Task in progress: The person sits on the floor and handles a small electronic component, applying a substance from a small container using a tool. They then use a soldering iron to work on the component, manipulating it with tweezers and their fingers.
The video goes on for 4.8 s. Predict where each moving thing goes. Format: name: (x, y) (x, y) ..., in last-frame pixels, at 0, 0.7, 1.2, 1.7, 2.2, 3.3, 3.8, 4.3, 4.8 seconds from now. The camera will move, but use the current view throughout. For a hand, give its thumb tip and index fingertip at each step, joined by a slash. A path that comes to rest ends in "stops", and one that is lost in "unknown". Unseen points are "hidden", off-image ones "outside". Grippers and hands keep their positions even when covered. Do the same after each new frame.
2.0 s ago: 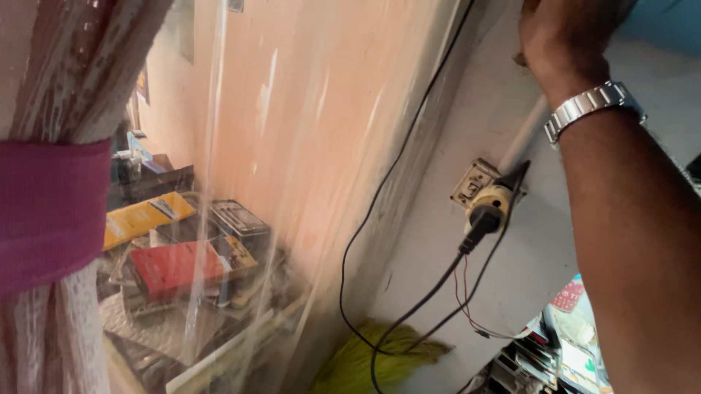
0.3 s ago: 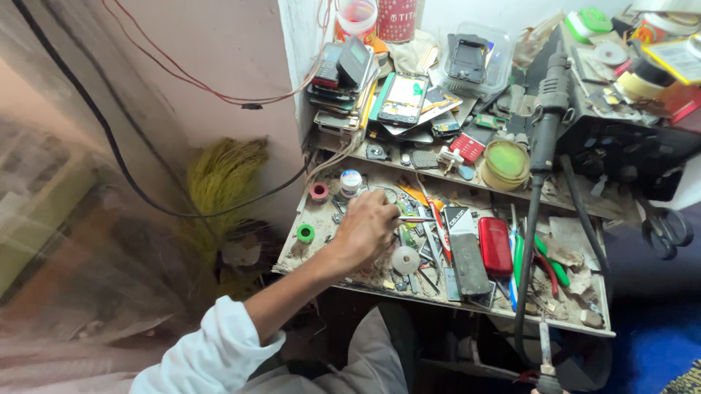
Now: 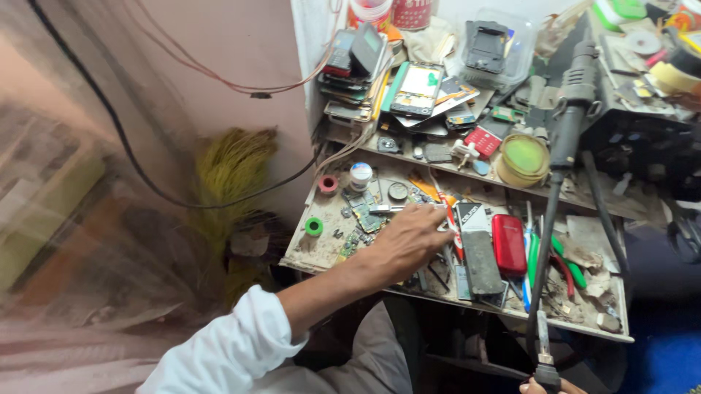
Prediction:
blue-handled soldering iron: (547, 378) (536, 375) (528, 373) (422, 314) (384, 292) (385, 285) (377, 285) (405, 302) (429, 338)
metal tweezers: hidden (475, 249) (339, 226) (285, 270) (288, 275) (307, 265) (309, 267) (311, 268) (343, 268)
left hand: (437, 237)/(441, 235) (479, 276)/(479, 277) (356, 210)/(357, 171) (294, 273)/(308, 242) (319, 273)/(330, 253) (327, 270)/(329, 260) (327, 272)/(330, 261) (331, 273)/(332, 261) (360, 277)/(356, 266)

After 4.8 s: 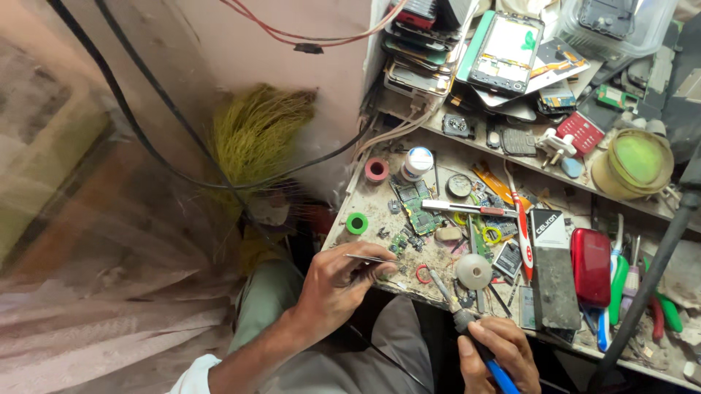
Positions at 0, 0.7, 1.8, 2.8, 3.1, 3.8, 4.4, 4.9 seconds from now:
blue-handled soldering iron: (473, 336) (478, 338) (459, 341) (454, 342) stops
right hand: (462, 338)/(475, 327) (467, 341)/(481, 328) (454, 341)/(465, 327) (447, 341)/(458, 328) stops

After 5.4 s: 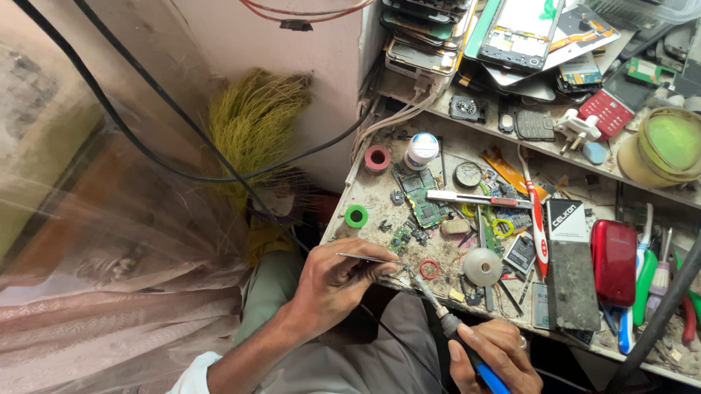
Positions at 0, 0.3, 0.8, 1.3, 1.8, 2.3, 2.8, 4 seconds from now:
blue-handled soldering iron: (460, 338) (461, 337) (462, 337) (465, 339) (463, 337) (467, 335) (474, 331) (474, 331)
right hand: (455, 339)/(466, 325) (457, 339)/(469, 325) (458, 339)/(470, 325) (459, 340)/(472, 325) (457, 339)/(470, 324) (465, 337)/(477, 322) (474, 331)/(483, 317) (472, 330)/(483, 315)

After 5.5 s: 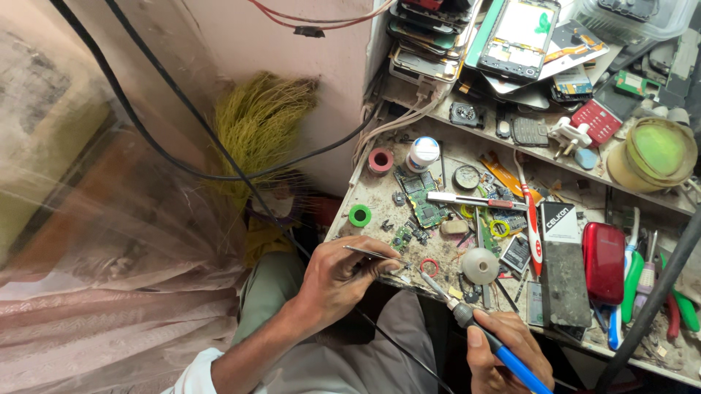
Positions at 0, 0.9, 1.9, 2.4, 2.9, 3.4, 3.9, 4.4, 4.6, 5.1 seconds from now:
blue-handled soldering iron: (475, 327) (545, 353) (452, 286) (435, 267) (433, 263) (473, 270) (476, 270) (481, 277) (482, 281) (474, 274)
metal tweezers: (375, 253) (463, 248) (513, 260) stops
small narrow green circuit board: (402, 239) hidden (398, 239) (405, 240) (397, 233) (403, 248) (413, 251) (415, 256) stops
left hand: (393, 266)/(390, 254) (433, 246)/(431, 229) (393, 260)/(376, 253) (401, 260)/(384, 250) (388, 251)/(386, 233) (395, 266)/(395, 258) (404, 275)/(402, 265) (409, 282)/(405, 274) stops
right hand: (474, 327)/(483, 311) (553, 373)/(559, 357) (426, 281)/(438, 273) (409, 267)/(422, 252) (415, 269)/(422, 250) (428, 266)/(453, 262) (429, 266)/(467, 258) (432, 268)/(475, 263) (429, 272)/(474, 267) (424, 275)/(468, 262)

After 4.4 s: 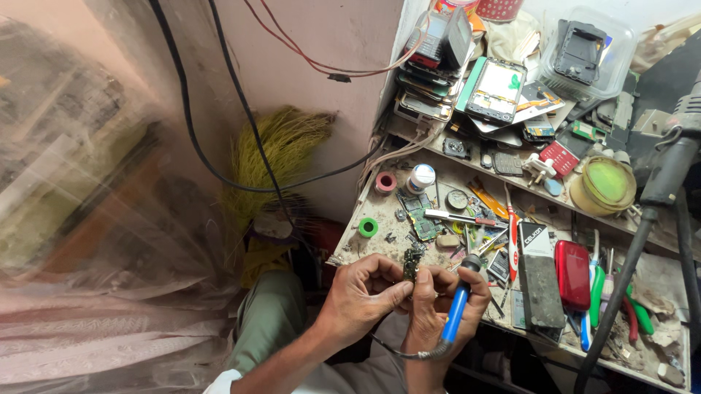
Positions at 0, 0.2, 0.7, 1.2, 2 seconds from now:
blue-handled soldering iron: (466, 281) (467, 284) (460, 279) (464, 280) (476, 257)
small narrow green circuit board: (411, 265) (409, 266) (410, 266) (411, 269) (415, 283)
left hand: (406, 286)/(402, 281) (405, 286)/(401, 281) (404, 289)/(402, 281) (404, 290)/(402, 281) (389, 300)/(394, 281)
right hand: (425, 274)/(460, 271) (423, 278)/(460, 273) (418, 281)/(454, 270) (427, 284)/(459, 268) (437, 262)/(465, 248)

